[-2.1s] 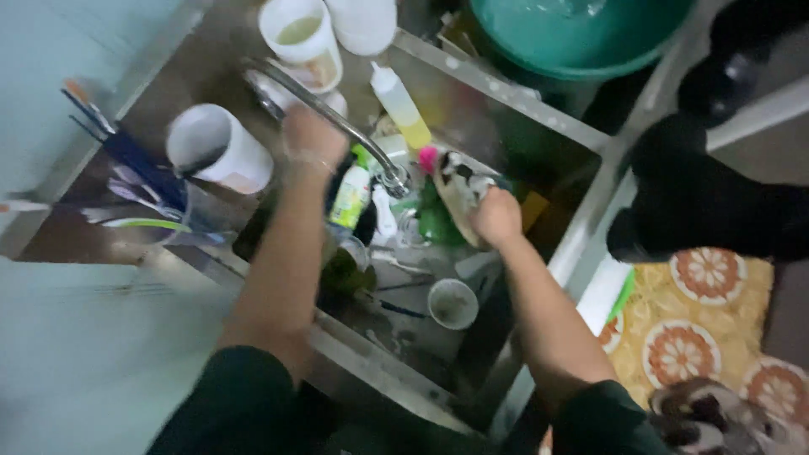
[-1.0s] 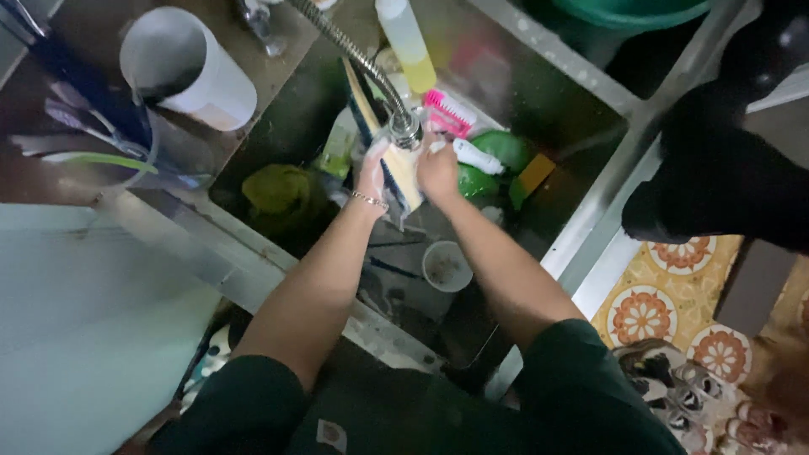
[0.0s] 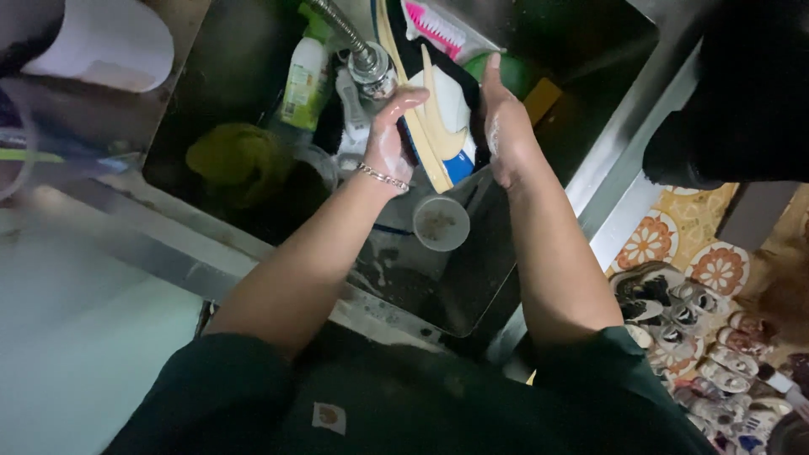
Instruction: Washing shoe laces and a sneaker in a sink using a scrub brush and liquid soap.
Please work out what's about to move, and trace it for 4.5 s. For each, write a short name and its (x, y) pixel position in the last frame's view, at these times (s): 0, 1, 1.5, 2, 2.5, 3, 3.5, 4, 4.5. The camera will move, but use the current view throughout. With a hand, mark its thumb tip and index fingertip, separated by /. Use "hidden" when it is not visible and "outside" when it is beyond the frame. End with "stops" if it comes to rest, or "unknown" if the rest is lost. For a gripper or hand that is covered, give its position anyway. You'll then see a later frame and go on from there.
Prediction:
blue, white and black sneaker: (436, 107) (420, 99) (424, 110) (415, 109) (430, 102) (393, 131) (405, 119) (421, 99) (422, 92)
left hand: (423, 98)/(420, 96) (434, 152)/(420, 133) (388, 107)/(397, 110) (422, 108)/(400, 90) (385, 104)/(392, 81) (366, 113)/(362, 82) (376, 107)/(364, 78) (380, 100)/(384, 81) (381, 45)/(385, 32)
right hand: (489, 58)/(482, 83) (430, 152)/(447, 131) (463, 72)/(463, 69) (419, 119)/(437, 87) (457, 111)/(467, 94) (421, 145)/(428, 95) (429, 132)/(443, 111) (451, 108)/(464, 67) (449, 100)/(464, 53)

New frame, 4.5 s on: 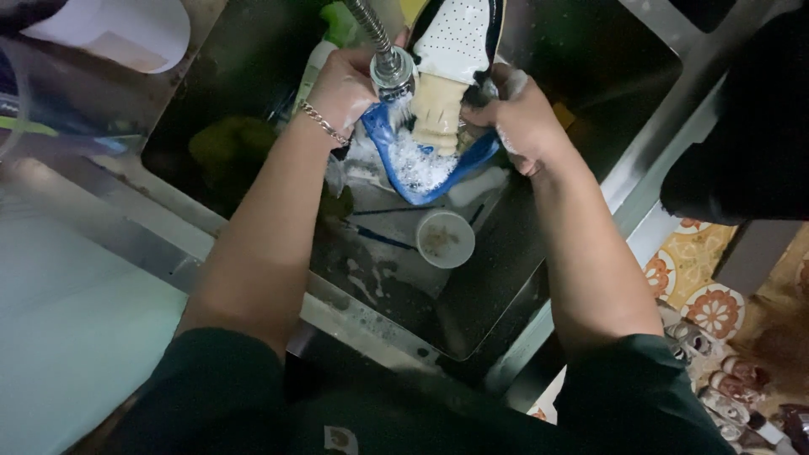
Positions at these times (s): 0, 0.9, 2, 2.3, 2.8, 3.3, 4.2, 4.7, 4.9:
blue, white and black sneaker: (439, 101) (435, 93) (414, 135) (407, 150) (413, 124) (433, 94) (434, 111) (446, 105) (423, 136)
flexible chrome faucet: (392, 71) (392, 71) (392, 71) (392, 71) (392, 71) (392, 71) (392, 71) (410, 77) (421, 75)
left hand: (402, 50)/(406, 38) (394, 32)/(396, 32) (399, 118)/(388, 94) (396, 126)/(387, 110) (382, 109)/(389, 95) (375, 87)/(388, 94) (371, 39)/(378, 56) (385, 57)/(400, 31) (397, 71)/(402, 18)
right hand: (466, 112)/(484, 67) (449, 100)/(468, 53) (432, 162)/(438, 154) (430, 173)/(431, 190) (439, 144)/(439, 145) (450, 119)/(460, 76) (413, 109)/(443, 93) (434, 94)/(444, 76) (437, 107)/(442, 112)

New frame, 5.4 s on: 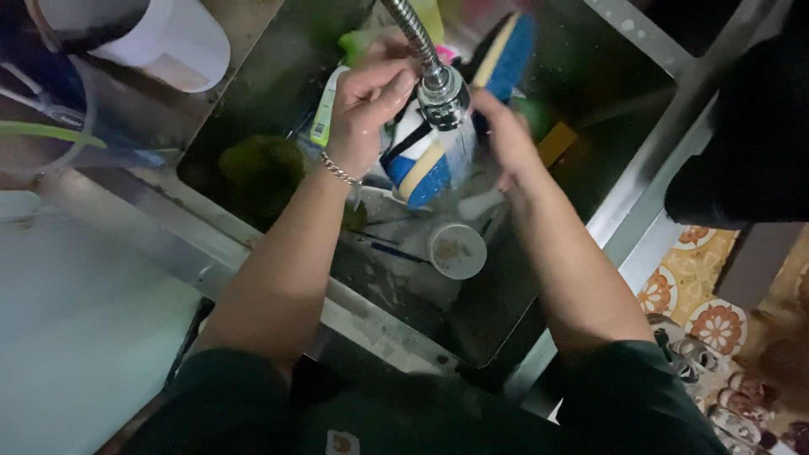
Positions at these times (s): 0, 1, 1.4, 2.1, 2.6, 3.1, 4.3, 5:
blue, white and black sneaker: (453, 126) (475, 107) (469, 122) (461, 122) (477, 101) (471, 116) (380, 234) (391, 247)
white cleaner bottle with scrubbing tip: (480, 202) (480, 202) (480, 202) (480, 202) (480, 202) (480, 202) (488, 235) (476, 256)
flexible chrome faucet: (442, 95) (426, 85) (426, 85) (426, 85) (426, 85) (426, 85) hidden hidden
left hand: (411, 79)/(429, 81) (472, 96)/(454, 103) (480, 101)/(453, 99) (462, 103)/(447, 89) (470, 137)/(478, 111) (476, 165)/(465, 112) (419, 315)/(382, 273) (417, 309)/(387, 260)
right hand: (470, 96)/(461, 100) (477, 58)/(469, 100) (487, 77)/(443, 111) (470, 64)/(449, 110) (498, 66)/(458, 84) (490, 79)/(457, 100) (478, 221)/(487, 207) (458, 255)/(467, 245)

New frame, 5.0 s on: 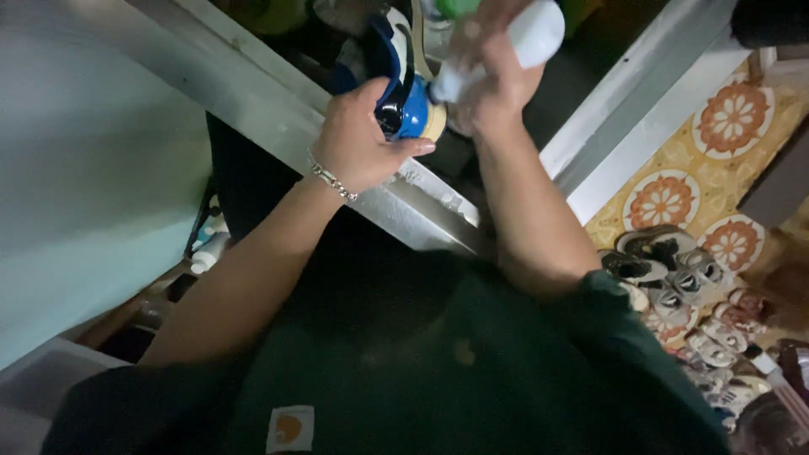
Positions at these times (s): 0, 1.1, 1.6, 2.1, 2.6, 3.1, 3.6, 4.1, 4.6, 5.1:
blue, white and black sneaker: (402, 78) (399, 74) (389, 71) (392, 75) (395, 78) (387, 72) (391, 73) (404, 78) (391, 70) (389, 67)
white cleaner bottle with scrubbing tip: (499, 53) (502, 66) (468, 93) (481, 67) (483, 62) (467, 94) (474, 83) (497, 63) (481, 77) (464, 111)
left hand: (426, 152)/(396, 97) (426, 150)/(396, 89) (423, 151)/(387, 80) (425, 150)/(391, 88) (428, 147)/(393, 95) (423, 149)/(391, 76) (427, 151)/(397, 88) (426, 150)/(388, 75) stops
right hand: (479, 51)/(490, 40) (489, 60)/(493, 66) (453, 79)/(468, 76) (468, 59)/(478, 66) (467, 52)/(475, 68) (447, 85)/(466, 84) (462, 71)/(476, 68) (478, 63)/(490, 58) (462, 73)/(470, 70) (456, 92)/(470, 79)

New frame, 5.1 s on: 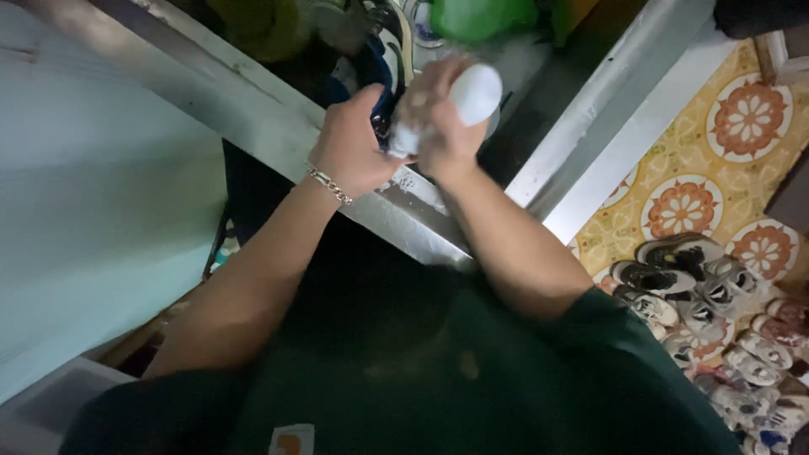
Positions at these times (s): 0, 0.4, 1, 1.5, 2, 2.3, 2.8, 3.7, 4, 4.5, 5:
blue, white and black sneaker: (377, 73) (383, 81) (390, 89) (388, 83) (390, 83) (390, 79) (396, 94) outside outside outside outside
white cleaner bottle with scrubbing tip: (449, 109) (475, 59) (462, 172) (428, 189) (419, 204) (418, 197) (519, 146) outside outside outside outside
left hand: (414, 156)/(378, 83) (417, 153)/(383, 91) (408, 159)/(378, 88) (410, 153)/(384, 94) (396, 158)/(380, 93) (390, 159)/(381, 100) (414, 150)/(386, 92) outside outside outside (469, 10)/outside
right hand: (434, 88)/(448, 74) (457, 53)/(461, 63) (436, 169)/(452, 167) (409, 182)/(431, 186) (397, 194)/(424, 193) (404, 186)/(427, 186) (488, 113)/(513, 127) outside outside outside outside

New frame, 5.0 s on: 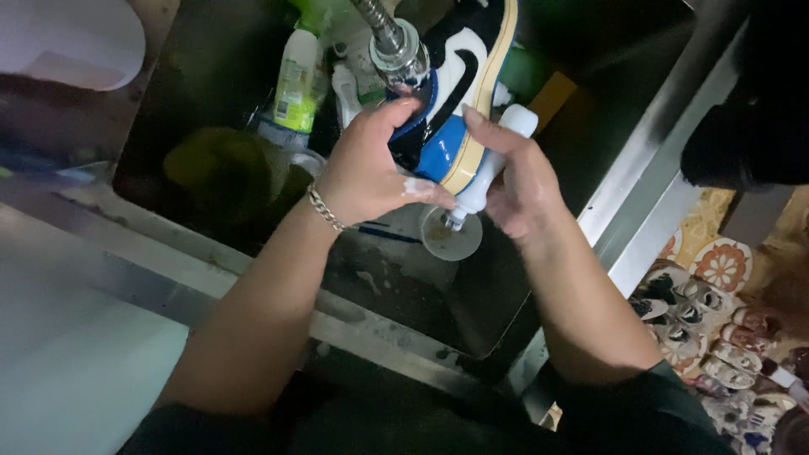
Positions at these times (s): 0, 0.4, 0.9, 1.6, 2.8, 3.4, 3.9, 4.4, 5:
blue, white and black sneaker: (455, 95) (434, 149) (438, 142) (427, 135) (433, 145) (416, 127) (418, 136) (425, 140) (425, 133)
white cleaner bottle with scrubbing tip: (492, 166) (596, 130) (550, 140) (531, 144) (544, 127) (516, 158) (529, 127) (530, 121) (469, 116)
left hand: (455, 199)/(428, 123) (469, 214)/(436, 158) (464, 201)/(429, 124) (459, 210)/(425, 132) (459, 209)/(427, 136) (452, 208)/(423, 135) (456, 201)/(416, 123) (456, 198)/(421, 128) (448, 185)/(403, 106)
right hand: (457, 106)/(459, 121) (612, 94)/(618, 97) (528, 142)/(521, 128) (500, 151)/(496, 143) (515, 130)/(517, 129) (507, 156)/(508, 134) (500, 136)/(499, 124) (498, 120)/(509, 123) (457, 70)/(475, 69)

